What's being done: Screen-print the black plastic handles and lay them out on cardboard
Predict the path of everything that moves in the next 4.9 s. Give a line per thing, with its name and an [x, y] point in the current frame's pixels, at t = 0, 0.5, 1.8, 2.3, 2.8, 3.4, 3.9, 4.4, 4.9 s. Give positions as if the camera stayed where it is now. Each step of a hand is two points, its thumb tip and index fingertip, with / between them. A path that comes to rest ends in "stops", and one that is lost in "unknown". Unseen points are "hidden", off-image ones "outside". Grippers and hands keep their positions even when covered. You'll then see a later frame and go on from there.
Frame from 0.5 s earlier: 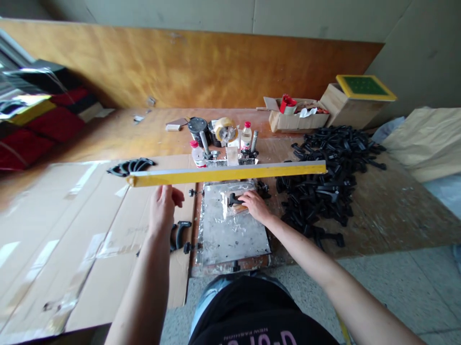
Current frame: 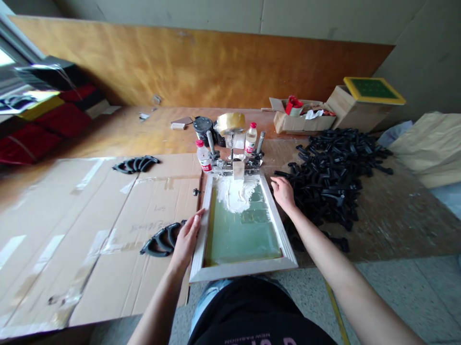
screen printing frame: [240, 222] [225, 178] [225, 178] [225, 178] [225, 178] [225, 178] [243, 194] [254, 166] [254, 166]
small squeegee: [238, 170] [234, 203] [242, 158] [242, 158] [242, 158] [242, 158] [242, 158] [240, 178] [236, 200]
black plastic handle: hidden hidden [224, 213] [144, 263] [143, 261] stops
black plastic handle: hidden hidden hidden hidden [298, 198] [243, 200] hidden hidden hidden
left hand: [200, 218]/[204, 212] [209, 223]/[205, 215] [225, 222]/[231, 223] [149, 262]/[156, 269] unknown
right hand: [271, 184]/[266, 179] [240, 205]/[240, 207] [232, 221]/[234, 218] [303, 198]/[296, 198] [303, 200]/[296, 200] [244, 205]/[238, 197] [243, 208]/[238, 202] [239, 184]/[236, 177] [242, 203]/[239, 206]

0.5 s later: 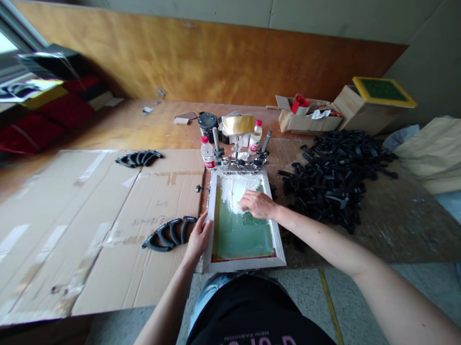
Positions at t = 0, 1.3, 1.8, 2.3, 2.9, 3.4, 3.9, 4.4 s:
screen printing frame: [242, 219] [242, 219] [242, 219] [242, 219] [242, 219] [247, 193] [259, 166] [259, 166]
small squeegee: [241, 202] [248, 156] [248, 156] [248, 156] [248, 156] [248, 156] [245, 177] [240, 198]
black plastic handle: hidden [227, 211] [146, 256] [145, 255] stops
black plastic handle: hidden hidden hidden [301, 199] [246, 199] hidden hidden hidden
left hand: [212, 221]/[208, 212] [228, 220]/[233, 221] [151, 256]/[157, 263] unknown
right hand: [244, 204]/[244, 206] [235, 219]/[236, 217] [307, 199]/[299, 198] [306, 201]/[299, 201] [247, 204]/[241, 196] [246, 206]/[241, 200] [243, 182]/[240, 175] [245, 202]/[243, 204]

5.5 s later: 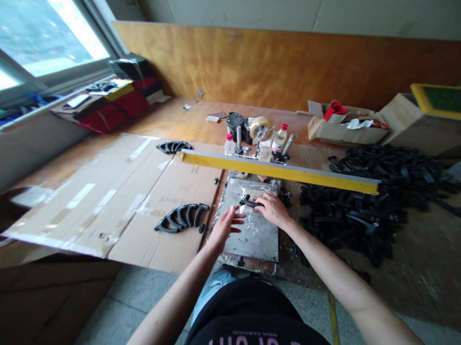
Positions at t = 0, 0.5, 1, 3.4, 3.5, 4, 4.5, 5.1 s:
screen printing frame: [274, 172] [274, 172] [274, 172] [274, 172] [274, 172] [274, 172] [259, 173] [252, 218]
small squeegee: [265, 153] [265, 153] [265, 153] [265, 153] [265, 153] [265, 153] [265, 153] [262, 174]
black plastic handle: [190, 214] [190, 214] [188, 212] [174, 160] stops
black plastic handle: [182, 216] [182, 216] [176, 211] [169, 160] stops
black plastic handle: [174, 219] [174, 219] [166, 210] [163, 159] stops
black plastic handle: [166, 225] [166, 225] [156, 210] [158, 159] stops
black plastic handle: [250, 202] [185, 206] [135, 209] [151, 161] stops
black plastic handle: hidden hidden hidden [306, 218] [311, 228] [282, 210] [254, 199] hidden
right hand: [255, 208]/[254, 206] [187, 224]/[190, 221] [175, 223]/[178, 217] [306, 223]/[309, 220] [316, 227]/[315, 226] [287, 216]/[281, 207] [252, 205]/[249, 198] [261, 179]/[260, 172]

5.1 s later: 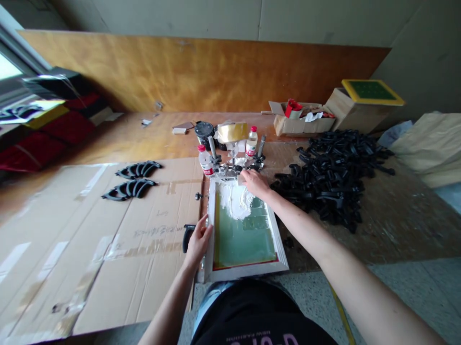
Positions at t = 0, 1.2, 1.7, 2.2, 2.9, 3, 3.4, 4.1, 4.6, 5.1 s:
screen printing frame: [243, 224] [248, 178] [242, 182] [242, 182] [242, 182] [242, 182] [242, 182] [242, 226] stops
small squeegee: [243, 178] [243, 161] [243, 161] [243, 161] [243, 161] [243, 161] [243, 161] [243, 161] [242, 208] [240, 180]
black plastic handle: hidden [245, 205] [192, 228] [177, 241] hidden hidden hidden [175, 239] stops
black plastic handle: hidden hidden hidden [260, 209] [260, 219] [258, 207] [244, 205] hidden hidden hidden
left hand: [212, 225]/[207, 216] [186, 178]/[196, 176] [196, 229]/[201, 238] [180, 216]/[182, 222] [197, 203]/[201, 208] [194, 202]/[199, 205] [191, 197]/[196, 200] [209, 221]/[207, 213] [212, 223]/[208, 216] [209, 219]/[205, 211]
right hand: [243, 184]/[240, 178] [262, 186]/[263, 184] [257, 213]/[255, 214] [267, 211]/[262, 207] [257, 217]/[250, 210] [254, 204]/[254, 198] [247, 202]/[255, 199] [261, 180]/[260, 169] [243, 214]/[244, 215] [237, 188]/[231, 175]

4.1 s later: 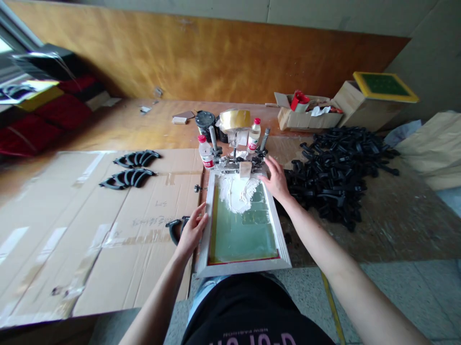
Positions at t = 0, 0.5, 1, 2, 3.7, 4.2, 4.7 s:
screen printing frame: [241, 220] [241, 219] [242, 221] [283, 168] [283, 168] [283, 168] [254, 192]
small squeegee: [245, 170] [242, 203] [242, 174] [242, 154] stops
black plastic handle: hidden hidden hidden hidden [288, 192] [241, 200] hidden
left hand: [209, 215]/[207, 206] [211, 216]/[207, 209] [208, 212]/[205, 204] [238, 223]/[243, 225] unknown
right hand: [263, 175]/[263, 164] [243, 209]/[244, 210] [238, 182]/[232, 169] [246, 213]/[245, 209] [282, 195]/[283, 192] [245, 204]/[247, 199] [245, 199]/[244, 190]

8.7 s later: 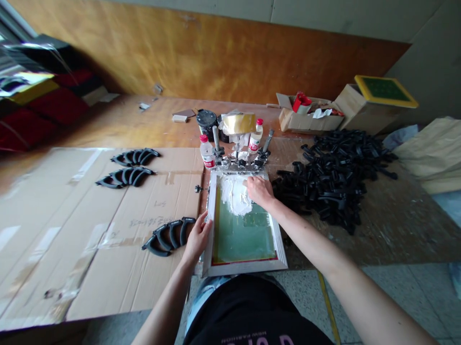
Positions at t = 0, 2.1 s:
small squeegee: [248, 184] [243, 155]
right hand: [250, 187]/[248, 186] [293, 197]/[288, 195]

